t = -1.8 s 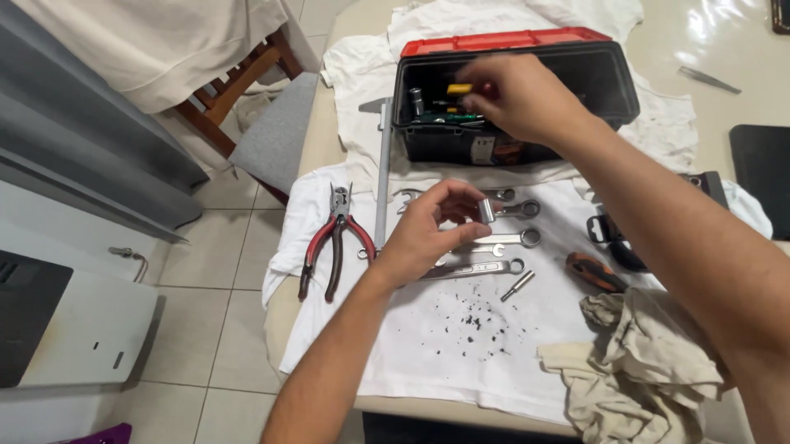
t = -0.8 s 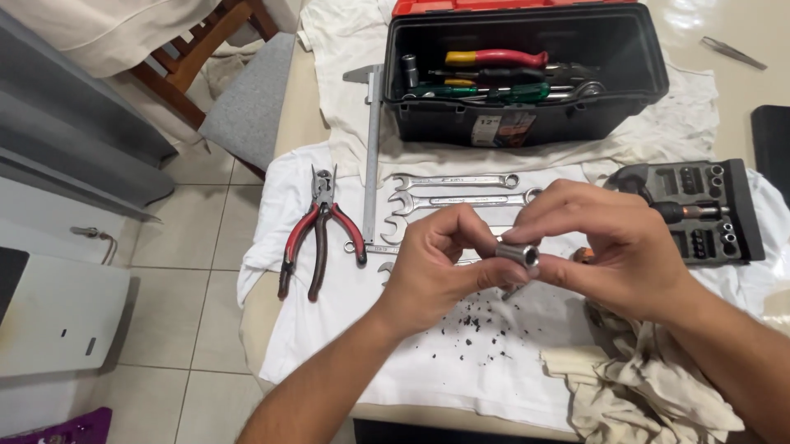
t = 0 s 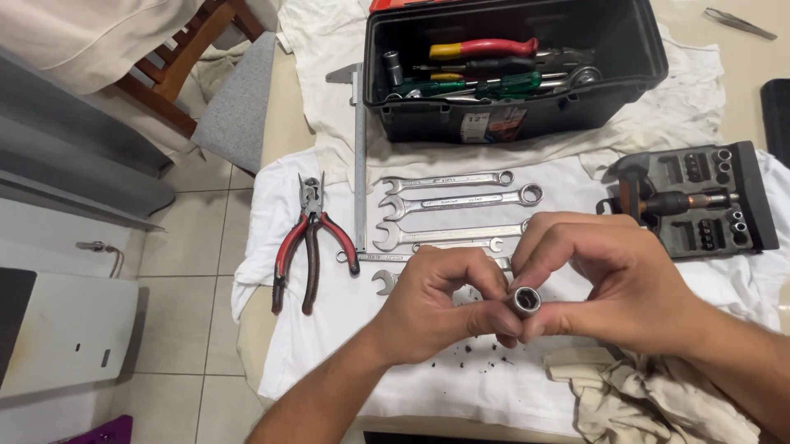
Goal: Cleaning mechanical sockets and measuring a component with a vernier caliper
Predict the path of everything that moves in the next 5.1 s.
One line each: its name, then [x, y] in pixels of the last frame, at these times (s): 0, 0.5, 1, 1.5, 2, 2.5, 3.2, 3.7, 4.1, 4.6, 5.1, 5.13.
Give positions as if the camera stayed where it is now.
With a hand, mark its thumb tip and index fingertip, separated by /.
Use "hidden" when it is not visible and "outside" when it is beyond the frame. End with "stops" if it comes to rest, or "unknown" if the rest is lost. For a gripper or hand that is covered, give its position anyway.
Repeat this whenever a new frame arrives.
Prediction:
short chrome socket: [525, 301] [469, 77] [412, 76] stops
stained beige rag: [648, 400] [648, 400] [648, 400] [648, 400] [648, 400] [643, 413] [632, 418] [648, 399] [656, 409] [633, 402] [627, 392] [627, 393]
left hand: [513, 321]/[499, 313] [421, 186]/[400, 196] [411, 189]/[401, 176] [457, 286]/[445, 272] [544, 336]/[543, 290] [597, 348]/[598, 328] [564, 364]/[598, 351] [584, 351]/[610, 311] [599, 358]/[601, 342] [577, 314]/[550, 340] [555, 317]/[558, 281] [550, 317]/[553, 281]
right hand: [522, 338]/[523, 292] [456, 100]/[456, 74] [436, 51]/[444, 41] [598, 288]/[591, 260] [699, 372]/[678, 314] [704, 367]/[694, 316] [623, 430]/[616, 382] [717, 327]/[680, 322] [712, 311]/[643, 322] [652, 330]/[642, 323] [661, 315]/[609, 298] [646, 334]/[607, 316]

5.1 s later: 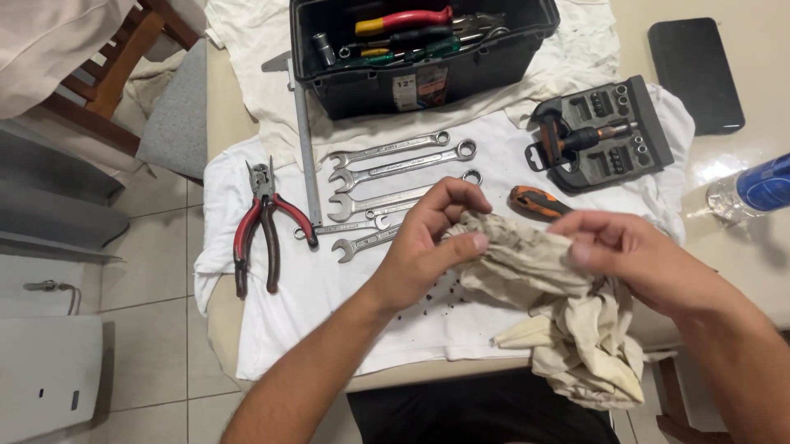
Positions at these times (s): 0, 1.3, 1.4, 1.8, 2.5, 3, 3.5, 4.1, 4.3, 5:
stained beige rag: [565, 302] [548, 303] [553, 300] [587, 286] [591, 278] [577, 284] [574, 303] [553, 243] [553, 231] [560, 273]
embossed steel combination wrench: [377, 239] [377, 239] [377, 239] [377, 239] [424, 215] [408, 186] [404, 177] [351, 179] [317, 172] [322, 152]
left hand: [486, 240]/[487, 212] [489, 231]/[501, 224] [491, 233]/[511, 239] [556, 309]/[577, 238] [432, 228]/[413, 219] [423, 218]/[455, 154] [411, 192]/[453, 137] [388, 166]/[418, 169] [333, 152]/[368, 152] [283, 137]/[310, 121]
right hand: [576, 251]/[546, 246] [572, 267]/[577, 279] [595, 249]/[590, 268] [637, 199]/[579, 197] [545, 160]/[537, 137] [487, 174]/[486, 149] [446, 206]/[442, 176] [439, 235]/[426, 217] [446, 246]/[435, 229] [453, 232]/[451, 242]

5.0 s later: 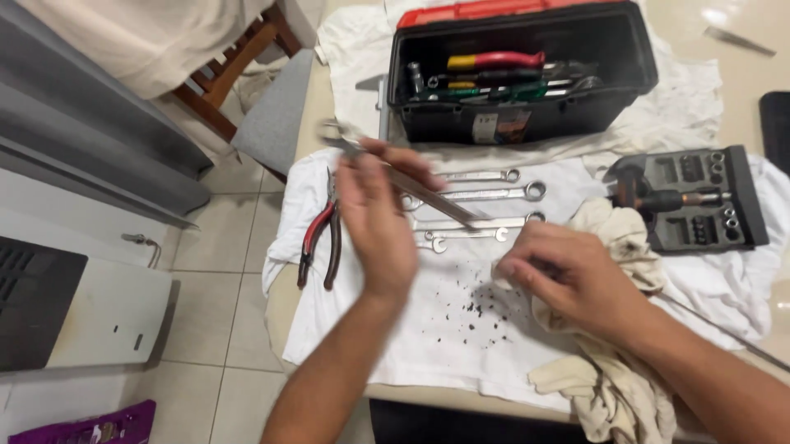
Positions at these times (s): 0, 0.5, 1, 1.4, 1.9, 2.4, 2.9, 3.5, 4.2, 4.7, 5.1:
stained beige rag: [611, 333] [618, 350] [638, 303] [627, 306] [627, 314] [643, 329] [613, 322] [647, 357] [630, 343] [617, 335] [621, 341]
embossed steel combination wrench: [407, 183] [561, 65] hidden hidden hidden hidden hidden hidden hidden hidden hidden
large steel combination wrench: [463, 224] [463, 224] [463, 224] [512, 228] [601, 186] [620, 233] [594, 216] [701, 203] [603, 106] [516, 19] [491, 19]
left hand: [372, 159]/[396, 149] [543, 74]/[547, 77] [491, 219]/[481, 218] [485, 226]/[479, 222] [562, 199]/[574, 190] [578, 235]/[587, 249] [572, 221]/[581, 213] [683, 208]/[645, 208] outside/[524, 12] outside outside/[411, 4]
right hand: [506, 269]/[502, 278] [495, 308]/[495, 305] [654, 154]/[645, 169] [610, 173]/[602, 157] [604, 181]/[602, 151] [620, 221]/[614, 213] [605, 222]/[581, 189] [643, 229]/[602, 224] [603, 206]/[586, 228] [590, 201]/[589, 227] [581, 210]/[597, 237]

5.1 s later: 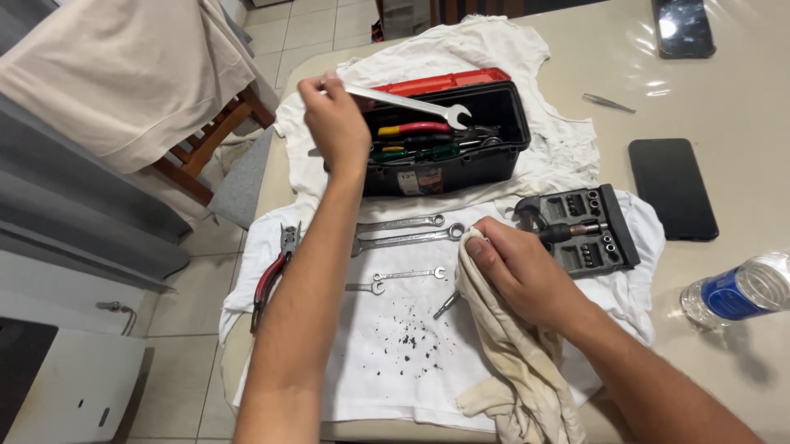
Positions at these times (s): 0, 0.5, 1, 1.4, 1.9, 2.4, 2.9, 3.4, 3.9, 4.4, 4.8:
stained beige rag: [516, 352] [526, 315] [531, 314] [534, 308] [535, 326] [533, 343] [532, 352] [529, 364] [529, 372] [519, 369] [518, 328]
large steel combination wrench: [397, 100] [434, 149] stops
long chrome combination wrench: [405, 239] [405, 239] [405, 239] [441, 212] [540, 222] [575, 202] [510, 198] [438, 195] [297, 141] [457, 85] hidden
medium chrome combination wrench: [397, 223] [397, 223] [397, 223] [397, 223] [397, 223] [397, 223] [397, 223] [397, 223] [397, 223] [397, 223] [429, 222]
left hand: [329, 78]/[338, 91] [386, 137]/[383, 132] [415, 244]/[414, 234] [425, 234]/[416, 232] [516, 251]/[507, 248] [517, 256]/[509, 258] [511, 168]/[530, 180] [351, 126]/[383, 129] [190, 80]/[223, 74] [484, 84]/[482, 84] [448, 182]/[441, 172]
right hand: [471, 242]/[493, 264] [534, 198]/[516, 213] [559, 178]/[531, 195] [560, 183]/[532, 188] [577, 191]/[540, 190] [538, 212]/[512, 228] [501, 232]/[486, 251] [467, 253]/[472, 275] [461, 259]/[487, 282] [466, 260]/[482, 286] [508, 213]/[507, 241]

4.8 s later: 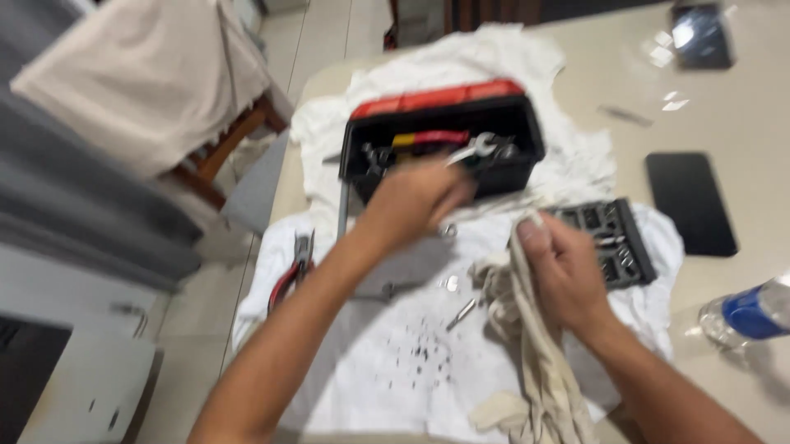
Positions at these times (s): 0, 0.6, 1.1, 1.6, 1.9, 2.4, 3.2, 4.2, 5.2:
stained beige rag: [533, 345] [530, 333] [536, 345] [540, 352] [534, 359] [537, 361] [531, 360] [534, 365] [531, 355]
medium chrome combination wrench: [462, 243] [498, 241] [522, 269] [516, 278] [525, 244] [522, 246] [517, 249] [449, 199] [434, 182]
left hand: [461, 196]/[455, 187] [478, 250]/[484, 251] [512, 266]/[513, 278] [481, 286]/[484, 300] [510, 265]/[507, 268] [519, 241]/[520, 243] [515, 229]/[499, 237] [446, 183]/[484, 223] [453, 144]/[457, 139]
right hand: [523, 230]/[522, 257] [537, 220]/[505, 227] [531, 231]/[522, 245] [524, 267]/[516, 279] [528, 246]/[496, 253] [514, 256]/[498, 251] [511, 262]/[497, 286] [499, 266]/[497, 291] [506, 254]/[505, 283]

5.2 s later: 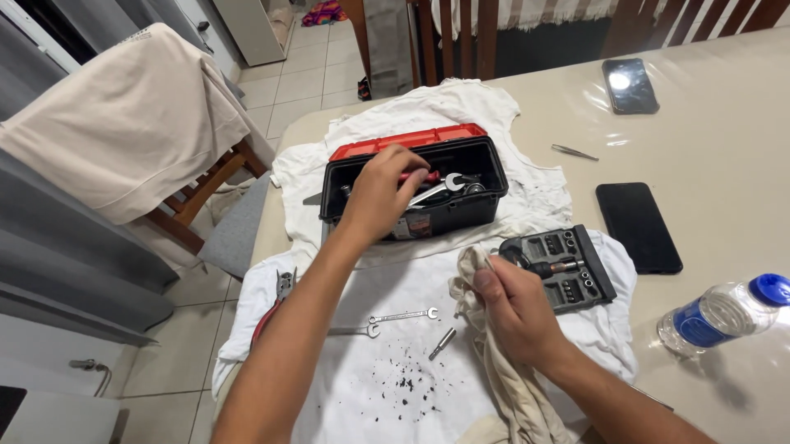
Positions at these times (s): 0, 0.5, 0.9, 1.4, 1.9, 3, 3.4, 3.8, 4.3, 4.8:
small open-ended wrench: [404, 316] [404, 316] [416, 316] [431, 317] [435, 274] [449, 268] [445, 260] [445, 273] [446, 278] [446, 282]
left hand: [426, 177]/[429, 172] [429, 311]/[424, 305] [442, 323]/[440, 307] [430, 327]/[427, 315] [442, 288]/[442, 276] [445, 250]/[435, 262] [434, 245]/[428, 252] [446, 260]/[437, 267] [451, 280]/[442, 254] [459, 287]/[440, 298]
right hand: [479, 274]/[481, 303] [512, 261]/[498, 297] [508, 263]/[496, 297] [503, 263]/[495, 298] [504, 256]/[483, 282] [461, 288]/[468, 313] [460, 287]/[464, 313] [464, 291]/[463, 316] [466, 291]/[467, 319] [484, 278]/[483, 302]

